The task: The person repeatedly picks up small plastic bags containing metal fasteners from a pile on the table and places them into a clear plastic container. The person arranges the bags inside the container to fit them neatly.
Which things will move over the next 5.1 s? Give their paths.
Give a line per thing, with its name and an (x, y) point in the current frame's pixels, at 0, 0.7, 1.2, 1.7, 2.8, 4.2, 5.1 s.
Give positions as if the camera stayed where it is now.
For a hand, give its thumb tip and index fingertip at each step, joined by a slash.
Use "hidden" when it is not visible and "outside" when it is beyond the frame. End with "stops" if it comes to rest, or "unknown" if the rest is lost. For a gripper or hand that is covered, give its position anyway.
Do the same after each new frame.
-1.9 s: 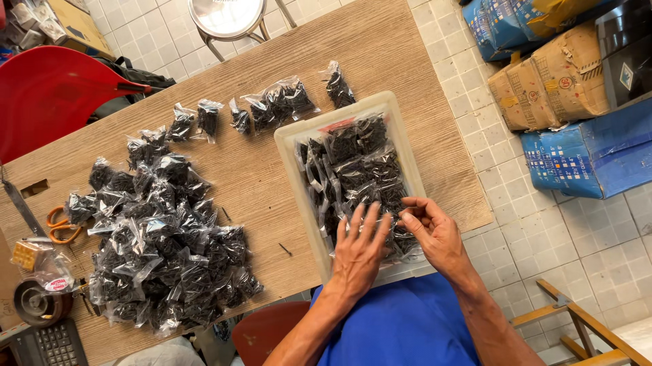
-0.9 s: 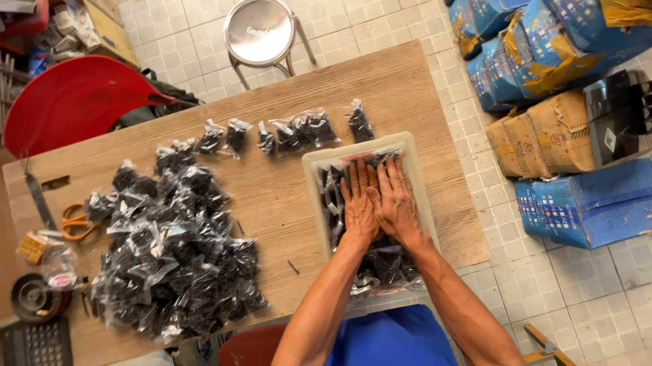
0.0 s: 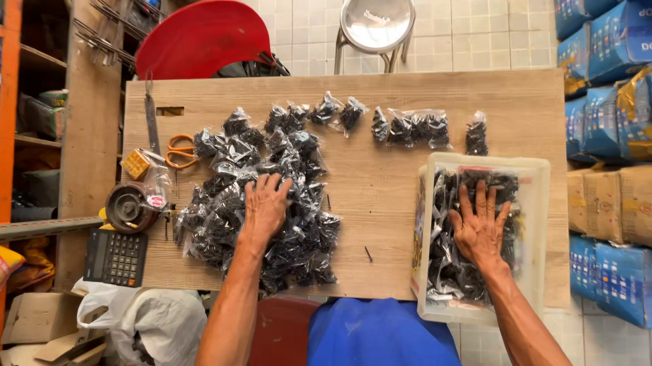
small clear bag of black nails: hidden (341, 200) (455, 233) (473, 238) (467, 224) (460, 183) (467, 185)
left hand: (287, 202)/(288, 183) (330, 189)/(342, 191) (463, 252)/(453, 230) (474, 238)/(471, 235) (482, 230)/(457, 206) (426, 233)/(418, 221) (431, 237)/(422, 224)
right hand: (449, 212)/(462, 187) (397, 238)/(406, 210) (467, 226)/(459, 222) (471, 255)/(478, 237) (458, 237)/(461, 222) (446, 187)/(465, 175) (457, 187)/(468, 188)

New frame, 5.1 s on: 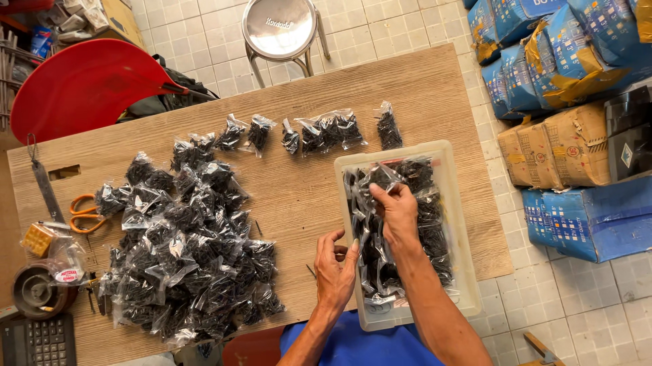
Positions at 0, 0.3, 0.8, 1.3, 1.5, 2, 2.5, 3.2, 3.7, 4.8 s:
small clear bag of black nails: (380, 182) (366, 180) stops
small clear bag of black nails: hidden hidden hidden hidden hidden (229, 248) (373, 241) (390, 241) (382, 221) (373, 204)
left hand: (356, 245)/(345, 233) (354, 246)/(345, 234) (352, 248)/(343, 238) (276, 240)/(268, 236) (195, 248)/(163, 249) (248, 263)/(220, 248) (368, 252)/(363, 237) (391, 251)/(377, 225) (381, 243)/(352, 217) (333, 252)/(321, 238)
right hand: (371, 187)/(385, 183) (360, 182)/(373, 189) (352, 201)/(355, 176) (354, 214)/(349, 188) (358, 219)/(358, 203) (312, 266)/(310, 242) (379, 244)/(380, 228) (396, 251)/(397, 228) (387, 221)/(396, 206) (357, 225)/(356, 195)

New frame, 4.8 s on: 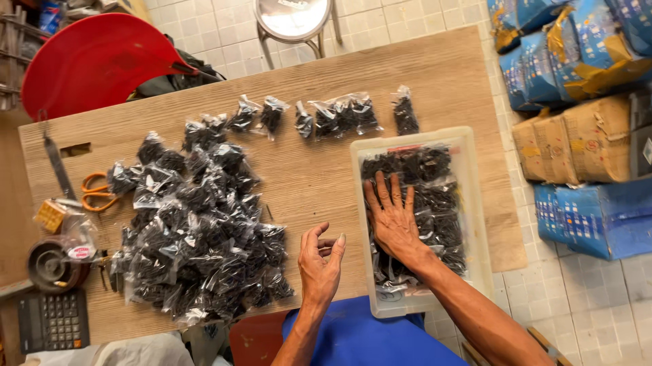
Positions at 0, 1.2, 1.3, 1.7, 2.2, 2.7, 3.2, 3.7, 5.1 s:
small clear bag of black nails: hidden (266, 228) (311, 227) (382, 236) (401, 235) stops
left hand: (342, 239)/(330, 225) (231, 243)/(232, 240) (270, 239)/(271, 235) (370, 238)/(362, 221) (406, 252)/(387, 220) (393, 232)/(385, 219) (384, 228)/(387, 248) (405, 239)/(405, 242) (365, 233)/(383, 231)
right hand: (366, 213)/(366, 182) (321, 255)/(323, 221) (332, 237)/(328, 212) (384, 247)/(390, 228) (407, 238)/(412, 219) (427, 227)/(420, 219) (430, 223)/(412, 227) (435, 227)/(417, 217) (435, 243)/(421, 215)

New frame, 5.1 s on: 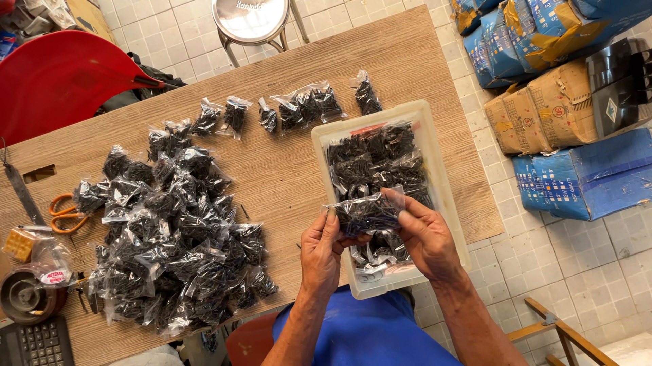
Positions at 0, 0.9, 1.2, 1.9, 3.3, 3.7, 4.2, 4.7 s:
small clear bag of black nails: (368, 213) (372, 211) (375, 204) (357, 198) stops
small clear bag of black nails: (366, 96) (366, 96) (366, 96) (366, 96) (364, 99) (396, 118) (392, 200) (396, 225)
left hand: (332, 213)/(351, 209) (375, 232)/(361, 220) (381, 230)/(369, 228) (346, 219)/(339, 218) (371, 97)/(359, 88) (399, 111)/(371, 93) (404, 222)/(393, 210) (399, 235)/(395, 229)
right hand: (402, 215)/(388, 190) (374, 214)/(374, 189) (380, 204)/(376, 194) (350, 195)/(365, 178) (419, 210)/(418, 190) (417, 173)/(429, 140) (388, 232)/(392, 209) (388, 246)/(390, 231)

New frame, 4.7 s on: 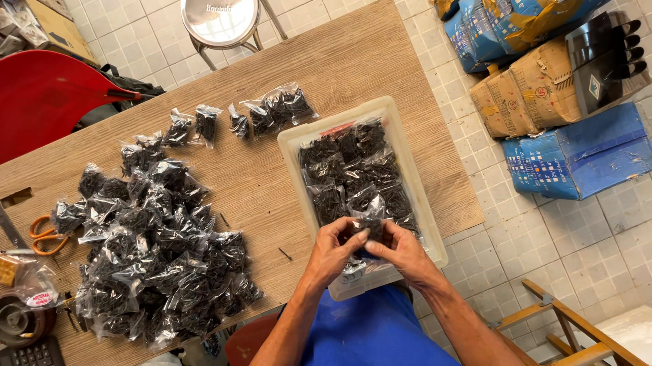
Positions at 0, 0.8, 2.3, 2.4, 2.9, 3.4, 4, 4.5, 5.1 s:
small clear bag of black nails: (368, 224) (352, 202) stops
small clear bag of black nails: hidden hidden (173, 235) (172, 236) (287, 232) (335, 230) (354, 229) (350, 232) (344, 247)
left hand: (371, 233)/(368, 227) (347, 236)/(328, 209) (191, 230)/(166, 242) (184, 236)/(159, 241) (282, 251)/(285, 216) (346, 223)/(344, 217) (353, 226)/(344, 217) (356, 238)/(341, 213) (319, 224)/(307, 212)
right hand: (360, 246)/(362, 230) (355, 204)/(362, 192) (299, 250)/(297, 223) (295, 253)/(293, 227) (294, 236)/(289, 213) (345, 244)/(343, 229) (354, 246)/(361, 227) (346, 254)/(350, 231) (342, 256)/(351, 248)

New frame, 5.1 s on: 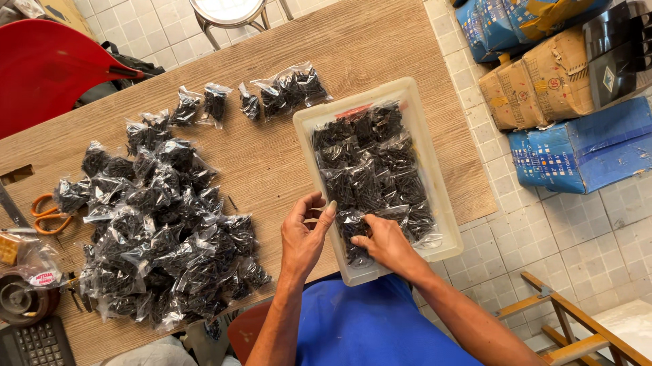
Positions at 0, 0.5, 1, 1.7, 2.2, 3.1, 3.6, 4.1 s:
small clear bag of black nails: (354, 232) (353, 238) (350, 231) hidden hidden (335, 235) stops
small clear bag of black nails: hidden hidden (136, 200) (299, 219) (316, 229) (270, 214) (247, 193) (248, 193)
small clear bag of black nails: hidden hidden hidden hidden hidden hidden (125, 253) (158, 242)
left hand: (336, 207)/(322, 195) (307, 214)/(293, 205) (156, 215)/(145, 183) (301, 223)/(301, 195) (326, 231)/(322, 210) (197, 265)/(178, 259) (152, 249)/(123, 246) (162, 231)/(163, 237)
right hand: (353, 241)/(363, 233) (350, 244)/(340, 222) (348, 245)/(340, 230) (329, 231)/(325, 208) (314, 244)/(319, 212) (262, 226)/(269, 210) (252, 194)/(258, 179) (218, 231)/(223, 211)

